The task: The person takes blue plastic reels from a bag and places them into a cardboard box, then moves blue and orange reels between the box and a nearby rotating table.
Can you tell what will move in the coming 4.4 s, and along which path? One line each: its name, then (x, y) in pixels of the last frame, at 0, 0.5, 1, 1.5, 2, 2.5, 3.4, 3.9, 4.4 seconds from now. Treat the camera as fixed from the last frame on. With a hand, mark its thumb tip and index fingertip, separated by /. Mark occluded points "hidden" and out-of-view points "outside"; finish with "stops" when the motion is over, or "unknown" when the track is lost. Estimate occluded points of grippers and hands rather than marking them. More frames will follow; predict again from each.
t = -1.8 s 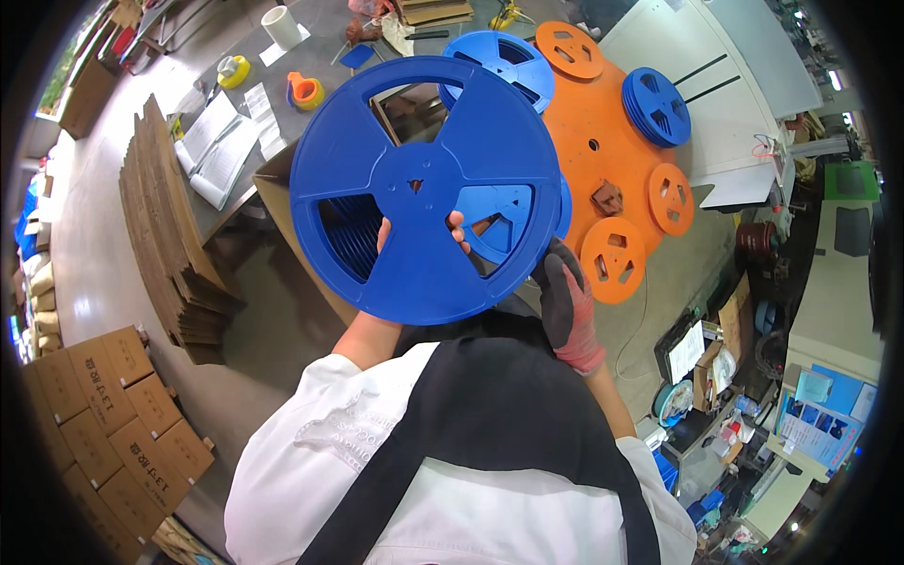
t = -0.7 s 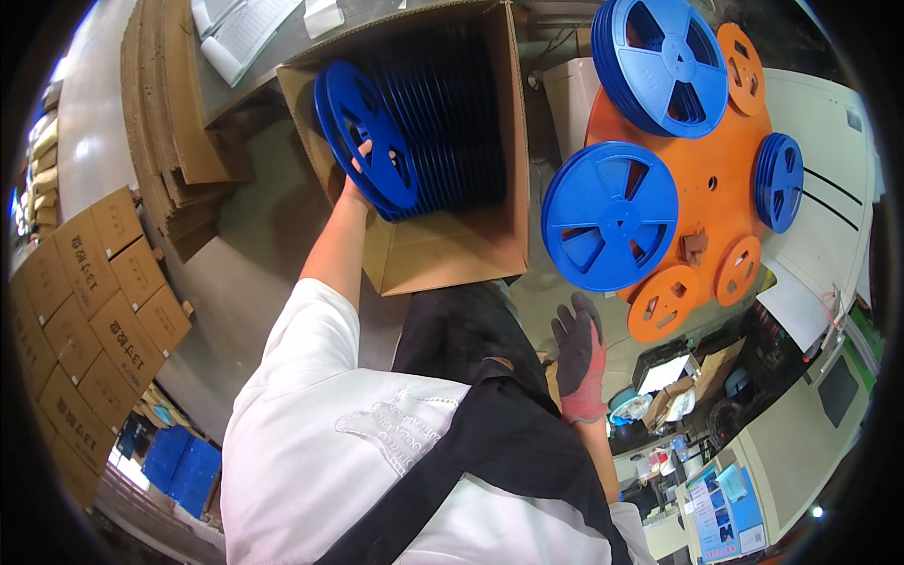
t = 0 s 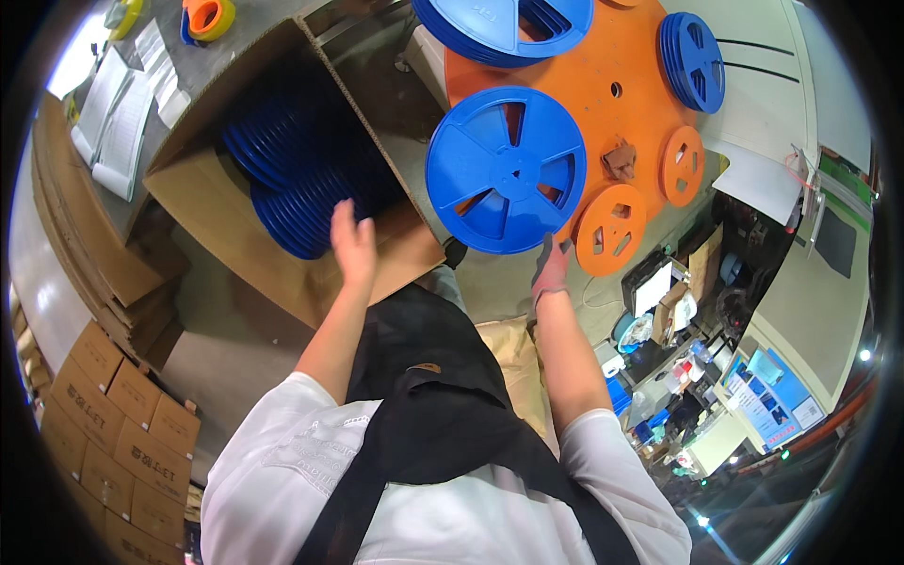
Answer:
blue plastic reel: (511, 171) (496, 179) (543, 229) (553, 269) (625, 291) (687, 220) (680, 234) (697, 242) (620, 199)
left hand: (364, 220)/(344, 202) (420, 183)/(401, 169) (415, 240)/(414, 219) (675, 362)/(714, 351) (574, 195)/(579, 147) (574, 313)/(555, 235) (523, 333)/(543, 306) (658, 405)/(702, 359) (638, 329)/(581, 207)
right hand: (552, 234)/(559, 231) (549, 239)/(555, 235) (603, 304)/(608, 285) (630, 337)/(639, 310) (675, 384)/(688, 361) (694, 330)/(696, 306) (686, 354)/(681, 320) (694, 358)/(678, 302) (712, 374)/(711, 312)

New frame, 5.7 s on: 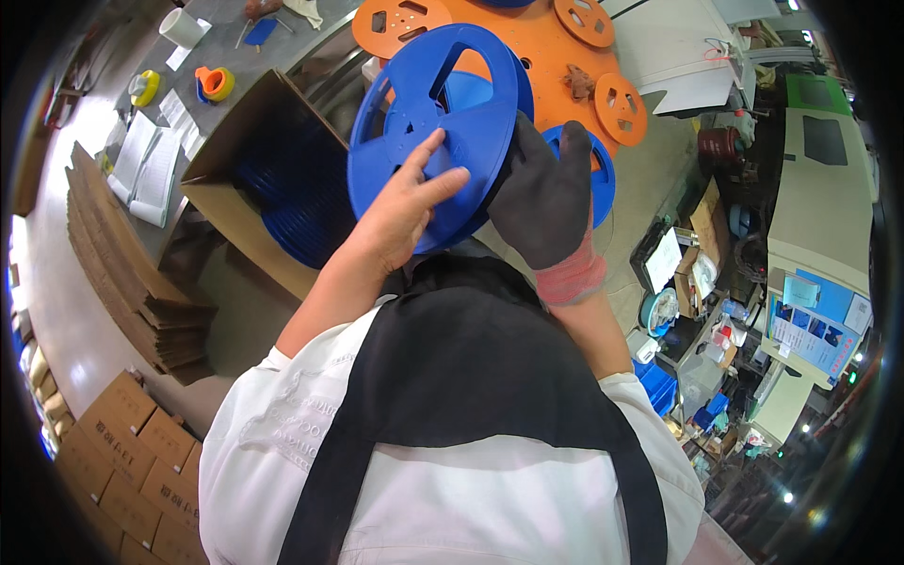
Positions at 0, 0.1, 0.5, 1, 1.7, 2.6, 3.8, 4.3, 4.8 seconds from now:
blue plastic reel: (431, 134) (439, 143) (438, 147) (447, 143) (415, 148) (365, 113) (385, 135) (368, 129) (362, 138)
left hand: (463, 170)/(440, 145) (477, 198)/(450, 153) (458, 198)/(448, 151) (452, 193)/(443, 159) (374, 153)/(425, 150) (314, 183)/(403, 139) (344, 162)/(414, 136) (323, 174)/(402, 138) (328, 165)/(391, 129)
right hand: (560, 139)/(502, 108) (507, 172)/(500, 119) (477, 202)/(481, 139) (493, 193)/(452, 159) (455, 251)/(423, 189) (604, 184)/(578, 152) (530, 189)/(526, 145) (510, 178)/(512, 142) (496, 187)/(504, 145)

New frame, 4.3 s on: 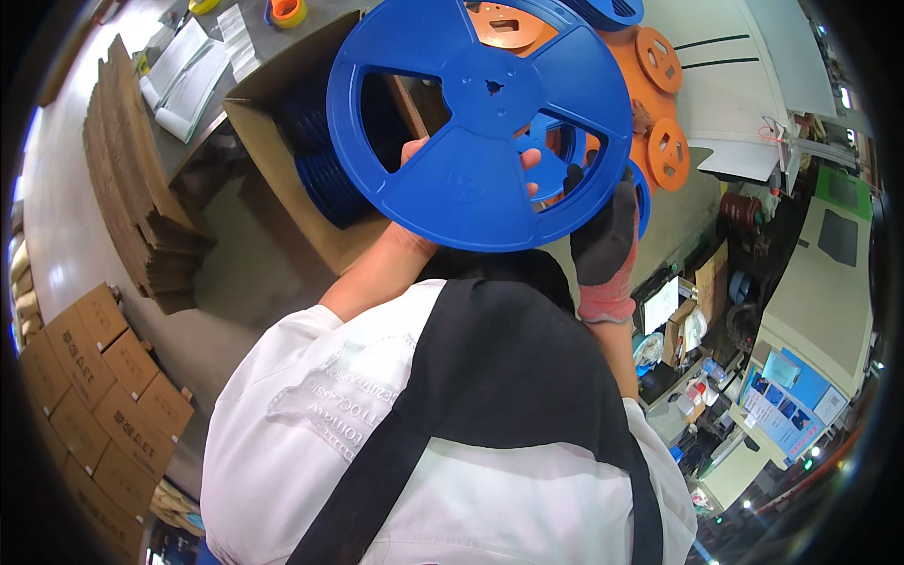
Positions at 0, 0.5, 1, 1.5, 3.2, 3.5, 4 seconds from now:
blue plastic reel: (486, 102) (478, 107) (469, 116) (472, 101) (351, 108) (350, 104) (368, 118)
left hand: (431, 129)/(518, 123) (433, 122)/(505, 109) (444, 131)/(509, 119) (441, 140)/(519, 124) (299, 162)/(367, 124) (299, 155)/(372, 125) (312, 173)/(384, 153)
right hand: (602, 194)/(609, 162) (593, 199)/(608, 164) (500, 240)/(508, 191) (488, 242)/(503, 214) (495, 122)/(463, 118) (497, 100)/(472, 96) (490, 78)/(495, 68)

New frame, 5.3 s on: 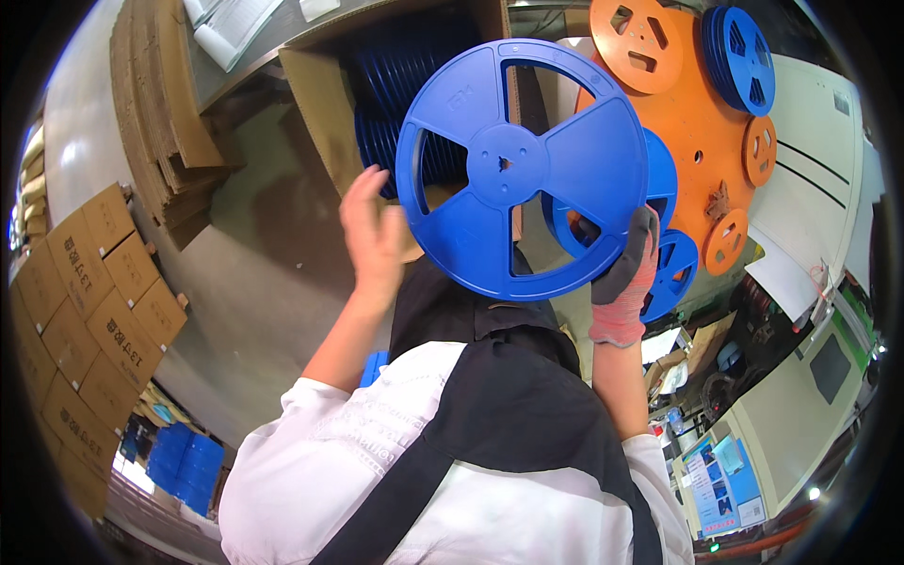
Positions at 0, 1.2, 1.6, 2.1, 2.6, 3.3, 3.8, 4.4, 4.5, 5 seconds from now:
blue plastic reel: (516, 167) (409, 165) (358, 170) (347, 121) (366, 153) (351, 127) (368, 156) stops
left hand: (397, 209)/(379, 175) (386, 183)/(439, 165) (359, 183)/(386, 167) (353, 125)/(368, 124) (348, 165)/(388, 146) (358, 130)/(367, 128) (360, 148)/(366, 148) (441, 245)/(437, 237) (445, 265)/(440, 256) (432, 239)/(427, 228)
right hand: (617, 227)/(634, 202) (625, 246)/(608, 210) (613, 240)/(593, 211) (607, 245)/(590, 223) (594, 236)/(576, 216) (585, 246)/(569, 228) (577, 270)/(563, 250) (602, 320)/(624, 307) (606, 319)/(635, 301) (615, 314)/(639, 304)

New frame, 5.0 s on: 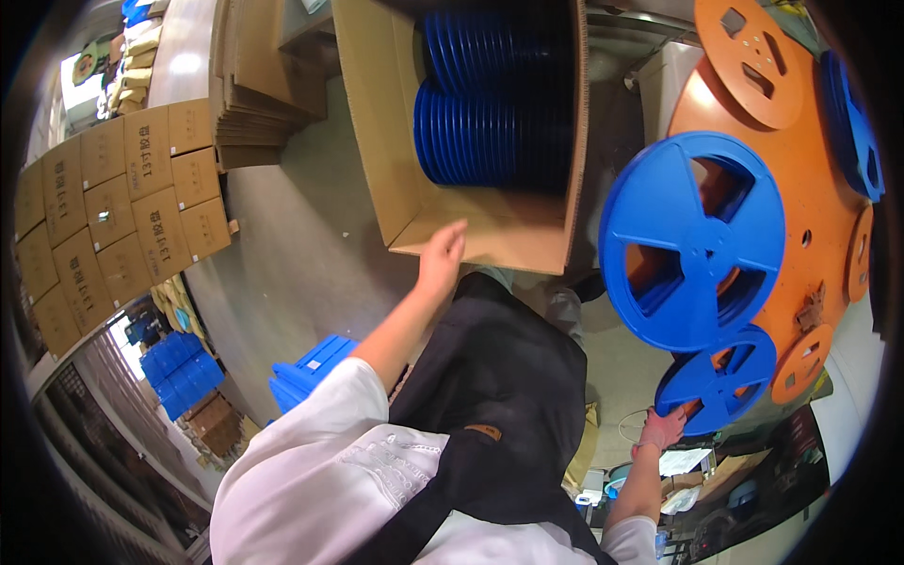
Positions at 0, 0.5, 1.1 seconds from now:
left hand: (461, 239)/(461, 225) (458, 97)/(454, 99) (458, 94)/(458, 95)

